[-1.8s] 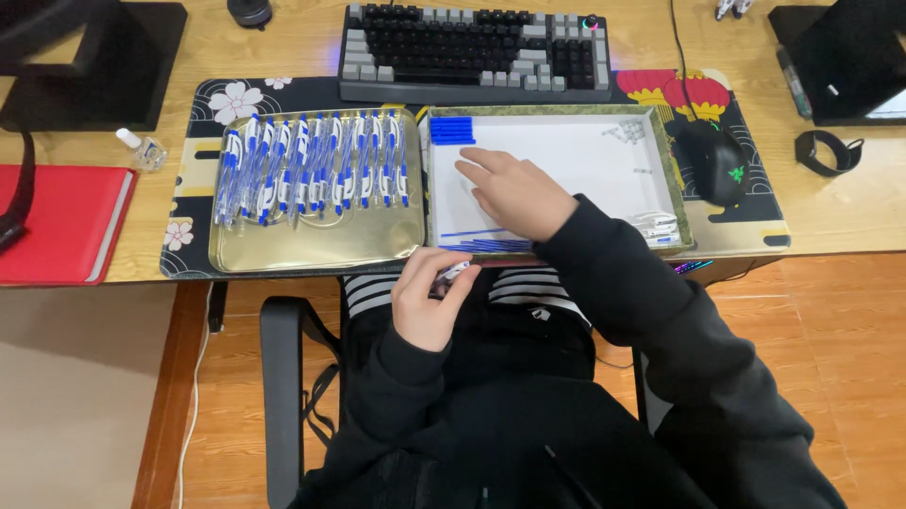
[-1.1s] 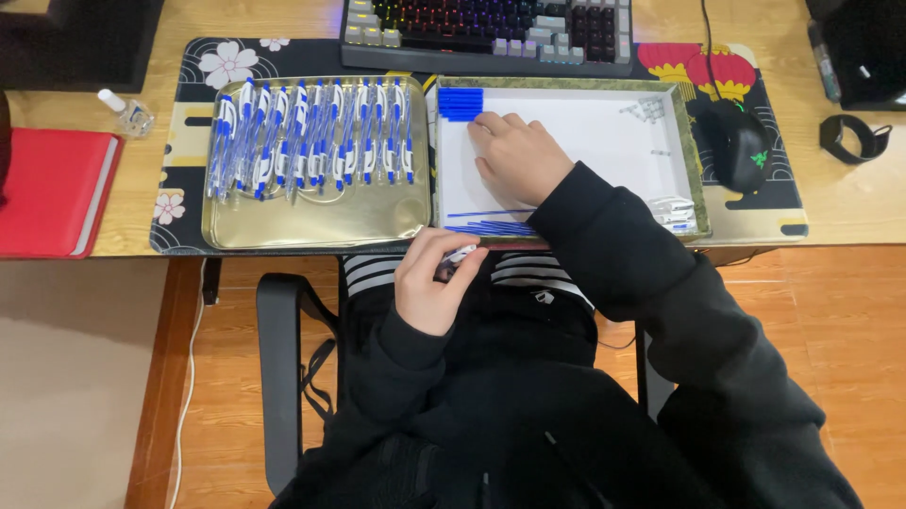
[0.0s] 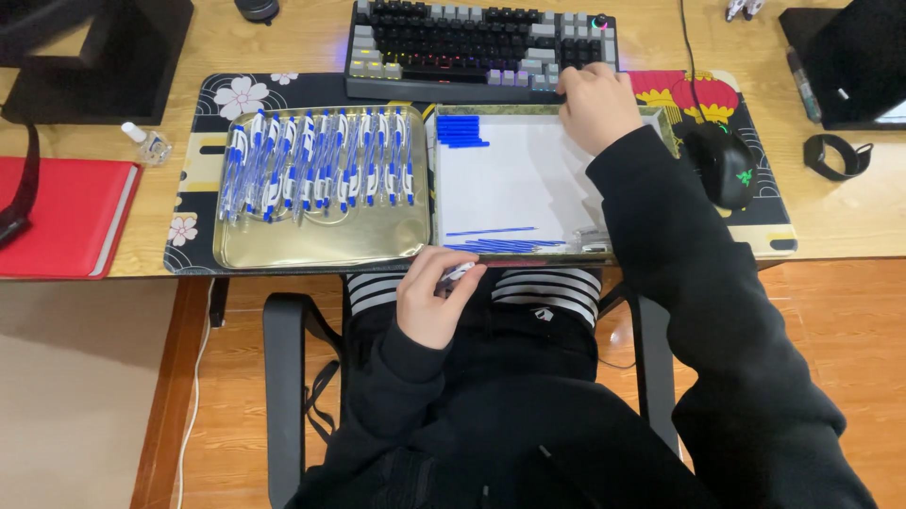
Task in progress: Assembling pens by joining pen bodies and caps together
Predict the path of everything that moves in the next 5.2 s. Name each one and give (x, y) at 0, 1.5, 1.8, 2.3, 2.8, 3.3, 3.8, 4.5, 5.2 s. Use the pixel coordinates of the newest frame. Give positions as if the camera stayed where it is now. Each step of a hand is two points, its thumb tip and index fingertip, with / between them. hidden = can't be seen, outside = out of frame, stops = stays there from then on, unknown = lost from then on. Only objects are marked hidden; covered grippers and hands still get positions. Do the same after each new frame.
blue pen cap: (470, 144) (480, 193) (493, 252) (486, 256) (490, 255) (481, 262) hidden hidden hidden
left hand: (480, 269)/(475, 259) (468, 259)/(463, 251) (466, 264)/(470, 255) (473, 266)/(468, 254) (479, 270)/(474, 258) (476, 268)/(468, 257) (476, 268)/(465, 251) (469, 265)/(458, 249) (462, 264)/(456, 250)
right hand: (569, 99)/(560, 93) (483, 194)/(461, 188) (482, 258)/(466, 259) (486, 255)/(478, 262) (489, 261)/(475, 262) (482, 256)/(469, 256) (478, 269)/(455, 266) (477, 278)/(445, 256) (474, 280)/(464, 277)

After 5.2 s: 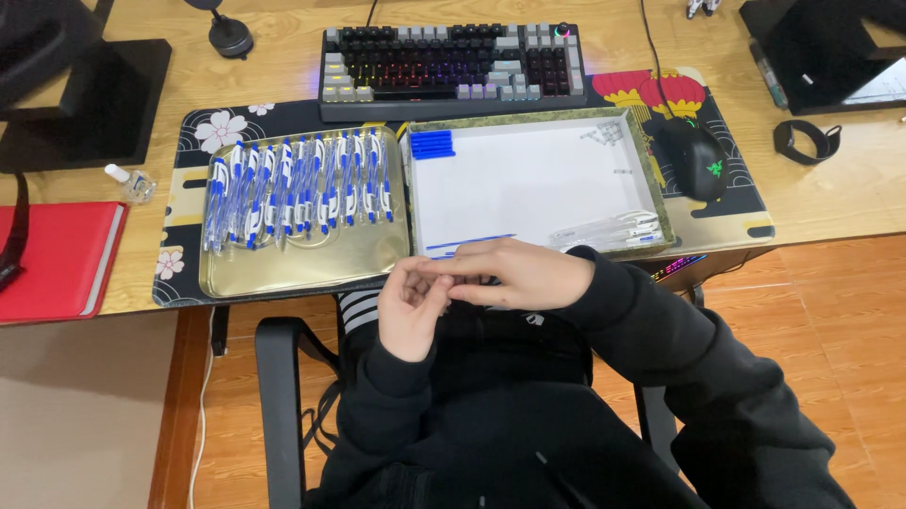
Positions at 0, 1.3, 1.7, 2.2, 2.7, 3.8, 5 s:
clear pen body with white clip: (432, 288) (412, 317) (416, 319) (419, 320) (415, 317) (372, 188) (377, 187)
left hand: (445, 278)/(438, 265) (377, 271)/(407, 303) (385, 268)/(409, 294) (388, 269)/(412, 292) (378, 268)/(405, 285) (403, 203)/(393, 181) (486, 270)/(485, 236)
right hand: (451, 293)/(442, 291) (564, 179)/(550, 171) (561, 186)/(546, 177) (563, 191)/(546, 178) (552, 197)/(538, 188) (556, 232)/(551, 226) (543, 211)/(538, 198)

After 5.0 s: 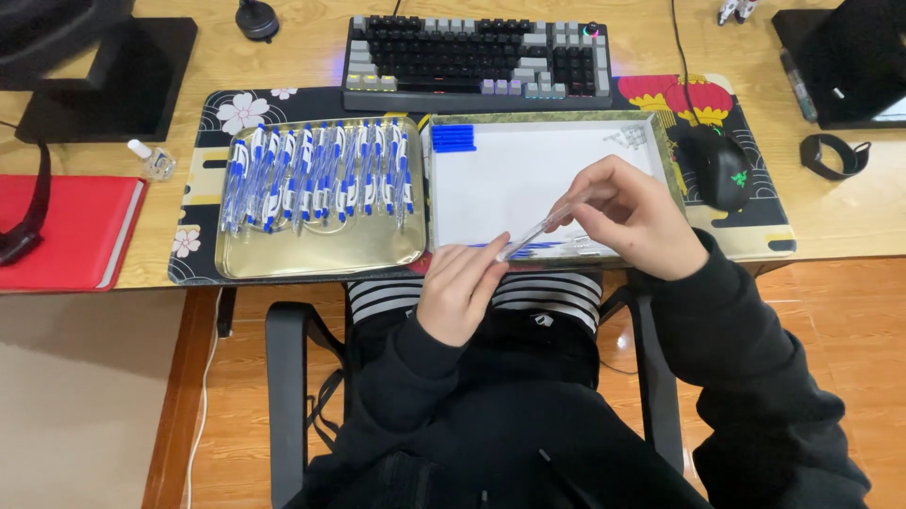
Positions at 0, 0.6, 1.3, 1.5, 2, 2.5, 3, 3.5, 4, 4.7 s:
clear pen body with white clip: (539, 229) (502, 250) (495, 243) (498, 244) (467, 282) (494, 293) (496, 300) (485, 286) (480, 284) (470, 282)
small metal spring: hidden hidden hidden (628, 168) (663, 114) (518, 284) (524, 291) hidden hidden hidden
blue ink refill: hidden hidden hidden hidden hidden hidden hidden hidden (498, 247) (525, 236)
left hand: (505, 268)/(507, 235) (479, 279)/(475, 254) (474, 274)/(471, 250) (474, 274)/(471, 250) (466, 286)/(460, 277) (507, 292)/(514, 274) (518, 303)/(521, 290) (501, 286)/(503, 273) (497, 282)/(499, 270) (490, 278)/(493, 266)
right hand: (570, 213)/(565, 199) (589, 183)/(613, 151) (619, 193)/(621, 189) (630, 182)/(628, 181) (667, 127)/(661, 120) (525, 282)/(515, 272) (533, 299)/(528, 287) (511, 248)/(510, 238) (507, 243)/(503, 245) (537, 227)/(542, 189)

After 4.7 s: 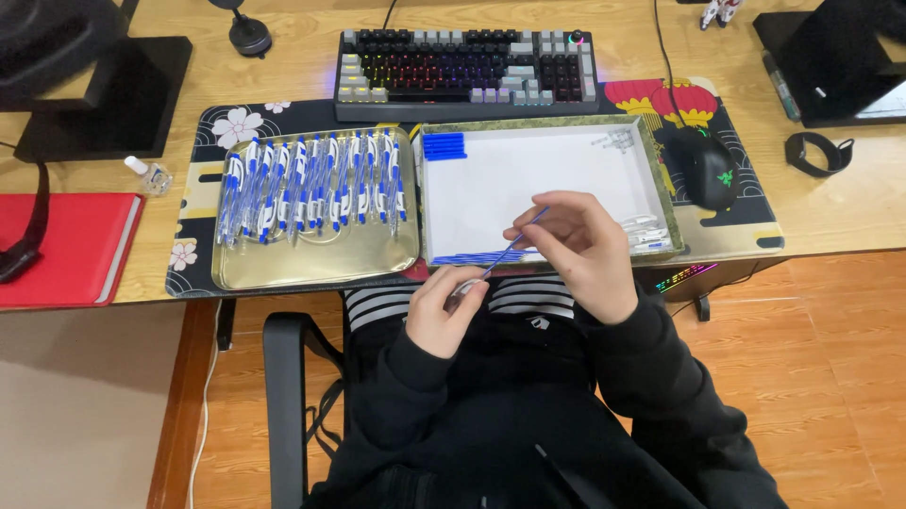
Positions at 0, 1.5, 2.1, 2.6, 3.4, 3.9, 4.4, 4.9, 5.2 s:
clear pen body with white clip: (464, 288) (463, 291) (464, 293) (463, 290) (471, 295) (480, 300) stops
blue pen cap: hidden (449, 157) (442, 158) (472, 180) (513, 276) (516, 289) stops
left hand: (484, 284)/(486, 272) (488, 286)/(483, 275) (491, 290)/(486, 280) (485, 283)/(484, 273) (486, 289)/(490, 275) (496, 296)/(497, 286) (503, 301)/(504, 291) stops
right hand: (527, 233)/(530, 196) (475, 207)/(459, 180) (451, 192)/(445, 166) (478, 180)/(469, 172) (500, 285)/(495, 281) (512, 296)/(502, 284) (519, 292)/(523, 274) (515, 290)/(520, 270) (515, 294)/(525, 280)

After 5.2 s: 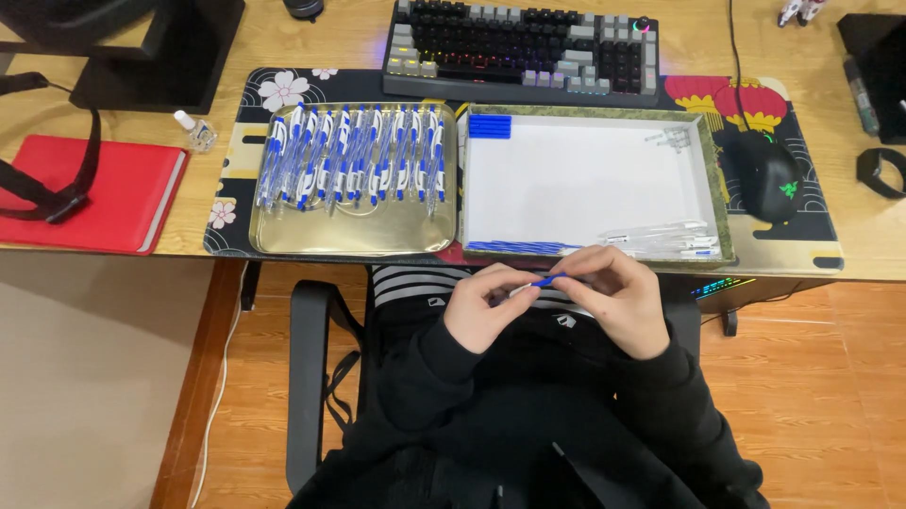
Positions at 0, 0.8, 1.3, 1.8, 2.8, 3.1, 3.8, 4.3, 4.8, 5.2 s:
clear pen body with white clip: (515, 291) (524, 293) (353, 183) (346, 157) hidden hidden hidden hidden hidden hidden
clear pen body with white clip: hidden hidden hidden hidden (538, 276) (491, 240) (499, 251) (523, 270) (529, 283) (521, 294)
small metal spring: hidden hidden hidden hidden hidden hidden hidden (614, 175) (604, 189) (581, 195)
left hand: (538, 292)/(537, 278) (541, 298)/(541, 278) (380, 178)/(362, 145) (374, 145)/(367, 136) (544, 289)/(548, 259) (483, 265)/(495, 257) (498, 275)/(507, 264) (520, 285)/(529, 260) (527, 292)/(543, 254) (537, 296)/(543, 283)
right hand: (552, 286)/(564, 273) (593, 278)/(573, 264) (633, 266)/(626, 246) (642, 259)/(629, 249) (570, 266)/(561, 259) (599, 179)/(599, 157) (622, 166)/(630, 164) (619, 177)/(616, 177) (614, 191)/(611, 188) (589, 204)/(580, 194)

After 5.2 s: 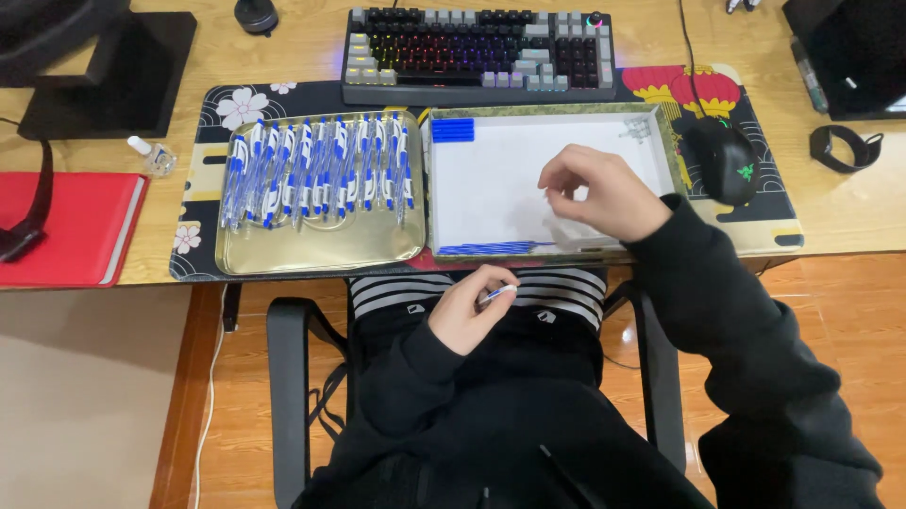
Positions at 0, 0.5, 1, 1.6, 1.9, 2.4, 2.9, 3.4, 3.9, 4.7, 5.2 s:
clear pen body with white clip: (494, 294) (489, 296) (482, 287) (479, 287) (474, 281) (469, 286) (461, 284) (446, 277) (448, 277) (456, 281) (444, 268)
small metal spring: (545, 191) (509, 293) hidden hidden hidden hidden hidden hidden hidden hidden hidden
blue ink refill: hidden hidden hidden (478, 251) (482, 194) (510, 210) (511, 230) (504, 225) hidden hidden hidden
blue pen cap: hidden hidden hidden hidden hidden hidden hidden hidden (447, 141) (454, 160) (467, 204)
left hand: (509, 295)/(515, 281) (503, 294)/(509, 285) (501, 285)/(499, 269) (498, 284)/(499, 266) (491, 279)/(497, 261) (492, 279)/(496, 267) (483, 274)/(484, 264) (470, 266)/(466, 255) (469, 265)/(463, 251) (479, 272)/(479, 261) (456, 264)/(454, 246)
right hand: (553, 200)/(544, 190) (512, 292)/(509, 292) (504, 248)/(502, 241) (492, 251)/(492, 250) (498, 210)/(489, 202) (505, 239)/(524, 148) (518, 235)/(534, 183) (518, 221)/(533, 186) (465, 175)/(456, 157) (466, 179)/(455, 155) (472, 206)/(465, 204)

